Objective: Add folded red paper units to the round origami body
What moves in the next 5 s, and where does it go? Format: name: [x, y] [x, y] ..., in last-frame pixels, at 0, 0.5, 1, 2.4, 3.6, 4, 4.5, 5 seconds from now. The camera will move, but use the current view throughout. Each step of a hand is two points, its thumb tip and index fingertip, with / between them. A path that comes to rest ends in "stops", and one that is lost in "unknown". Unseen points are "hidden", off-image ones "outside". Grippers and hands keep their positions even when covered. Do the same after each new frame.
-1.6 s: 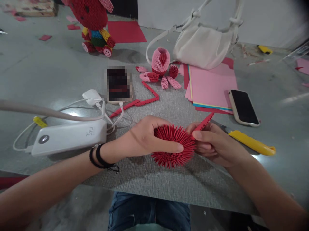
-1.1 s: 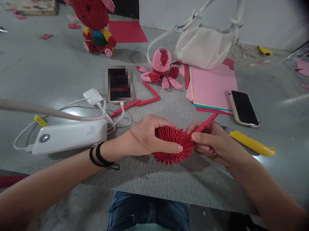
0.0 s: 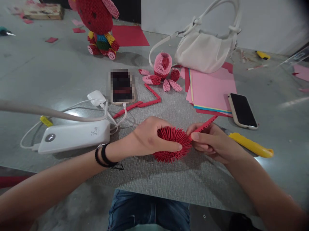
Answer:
round red origami body: [172, 144] [171, 143] [171, 142] [173, 141] [170, 140] [172, 139] [171, 136] [174, 135]
strip of stacked red paper units: [204, 126] [203, 125] [205, 123] [212, 131] [206, 124] [219, 120] [228, 130] [229, 125]
left hand: [184, 149]/[174, 147] [182, 145]/[172, 145] [184, 143]/[176, 142] [183, 146]/[174, 144] [183, 141]/[176, 139] [181, 142]/[178, 137] [183, 135]/[178, 136] [183, 135]/[179, 128]
right hand: [189, 135]/[191, 139] [186, 139]/[188, 136] [182, 137]/[185, 134] [180, 138]/[183, 140] [182, 135]/[182, 134] [193, 127]/[194, 127] [192, 130]/[193, 129] [195, 126]/[197, 124]

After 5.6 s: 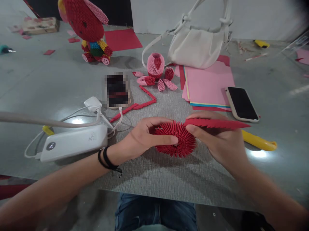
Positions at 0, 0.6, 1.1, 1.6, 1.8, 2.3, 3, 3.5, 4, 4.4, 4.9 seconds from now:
round red origami body: [175, 139] [172, 140] [172, 138] [171, 140] [170, 137] [169, 139] [170, 153] [169, 156] [168, 141] [169, 138] [171, 138]
strip of stacked red paper units: [217, 124] [210, 128] [213, 124] [210, 127] [212, 127] [214, 123] [195, 127] [185, 134] [187, 128] [186, 126] [187, 130]
left hand: [180, 140]/[179, 128] [179, 141]/[180, 132] [179, 137]/[179, 132] [180, 143]/[179, 135] [178, 136]/[176, 131] [178, 138]/[176, 131] [182, 150]/[181, 140] [181, 149]/[181, 142] [179, 137]/[176, 130] [179, 137]/[177, 129] [178, 135]/[180, 126]
right hand: [186, 126]/[187, 123] [182, 128]/[181, 126] [184, 126]/[185, 123] [181, 129]/[182, 127] [182, 128]/[184, 125] [185, 126]/[186, 124] [193, 128]/[193, 123] [182, 136]/[180, 136] [186, 127]/[185, 122] [184, 127]/[183, 123] [186, 129]/[185, 128]

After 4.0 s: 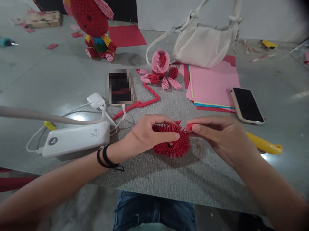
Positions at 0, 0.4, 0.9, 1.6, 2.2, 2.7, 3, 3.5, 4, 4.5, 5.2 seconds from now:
round red origami body: [171, 140] [172, 137] [175, 137] [174, 136] [174, 137] [174, 143] [175, 148] [174, 143] [174, 144] [173, 149] [172, 141]
strip of stacked red paper units: [192, 128] [191, 125] [192, 129] [190, 132] [189, 133] [189, 130] [188, 131] [191, 130] [190, 131] [191, 134] [186, 132]
left hand: [183, 137]/[179, 129] [183, 136]/[181, 129] [182, 135]/[184, 126] [182, 138]/[185, 130] [183, 140]/[185, 132] [184, 145]/[185, 140] [184, 148]/[182, 143] [186, 142]/[182, 139] [187, 143]/[182, 139] [187, 145]/[183, 143] [185, 144]/[179, 139]
right hand: [190, 127]/[190, 122] [188, 126]/[187, 122] [190, 128]/[189, 127] [184, 132]/[186, 129] [183, 136]/[185, 134] [185, 133]/[182, 126] [186, 129]/[186, 130] [189, 126]/[191, 125] [187, 130]/[188, 129] [188, 131]/[187, 132] [181, 132]/[182, 131]

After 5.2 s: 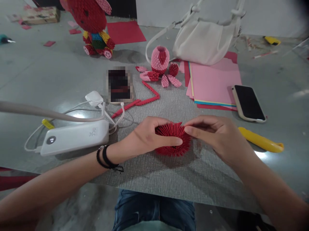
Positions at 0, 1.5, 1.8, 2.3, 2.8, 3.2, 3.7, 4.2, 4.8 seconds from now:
round red origami body: [172, 139] [176, 138] [176, 137] [174, 138] [174, 138] [174, 139] [174, 142] [173, 139] [178, 147]
strip of stacked red paper units: [186, 130] [196, 124] [195, 126] [191, 129] [190, 130] [191, 127] [189, 130] [191, 136] [190, 133]
left hand: [185, 142]/[179, 137] [187, 142]/[185, 133] [187, 141]/[185, 133] [185, 141]/[179, 136] [185, 141]/[182, 135] [185, 142]/[182, 136] [186, 142]/[179, 140] [183, 139]/[179, 135] [187, 154]/[189, 146]
right hand: [181, 131]/[182, 130] [196, 122]/[198, 120] [195, 123]/[196, 122] [190, 126]/[192, 125] [187, 128]/[189, 128] [190, 124]/[189, 126] [187, 128]/[187, 129] [182, 133]/[181, 134] [187, 135]/[184, 135]

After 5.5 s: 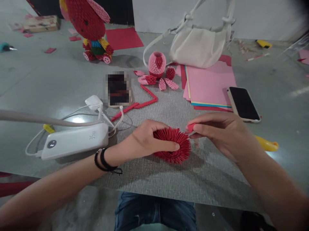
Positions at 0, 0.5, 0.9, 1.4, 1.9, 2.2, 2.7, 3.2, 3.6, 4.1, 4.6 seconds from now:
round red origami body: [172, 145] [172, 146] [173, 146] [173, 147] [170, 145] [170, 146] [176, 150] [173, 142] [174, 135] stops
strip of stacked red paper units: [192, 128] [185, 131] [186, 131] [185, 132] [182, 135] [181, 136] [185, 132] [194, 123] [190, 124] [186, 126] [184, 126]
left hand: [182, 147]/[179, 144] [181, 149]/[176, 147] [181, 149]/[178, 146] [182, 150]/[178, 147] [178, 148]/[172, 149] [179, 148]/[175, 149] [183, 154]/[184, 147] [181, 142]/[178, 137] [178, 136]/[173, 128] [179, 135]/[180, 131] [180, 134]/[179, 128]
right hand: [191, 125]/[191, 122] [184, 129]/[183, 128] [184, 130]/[183, 130] [184, 130]/[183, 130] [179, 138]/[179, 133] [177, 136]/[179, 138] [185, 132]/[181, 127] [193, 122]/[194, 118] [189, 124]/[189, 120] [186, 125]/[184, 124] [185, 126]/[183, 125]

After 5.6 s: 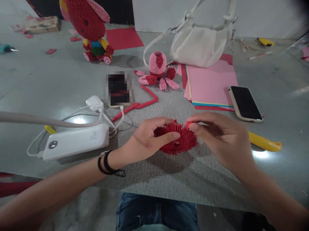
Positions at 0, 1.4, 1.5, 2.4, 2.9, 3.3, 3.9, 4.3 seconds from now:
strip of stacked red paper units: [189, 124] [188, 126] [189, 126] [184, 128] [186, 127] hidden hidden hidden
left hand: [183, 135]/[180, 130] [182, 138]/[179, 130] [183, 139]/[179, 131] [183, 137]/[179, 130] [181, 143]/[180, 132] [183, 140]/[179, 133] [184, 141]/[181, 133] [182, 146]/[183, 137]
right hand: [188, 125]/[186, 124] [188, 126]/[187, 126] [189, 127]/[189, 125] [185, 126]/[184, 127] [185, 126]/[185, 126] [184, 129]/[190, 128] [182, 131]/[190, 122] [190, 121]/[186, 120]

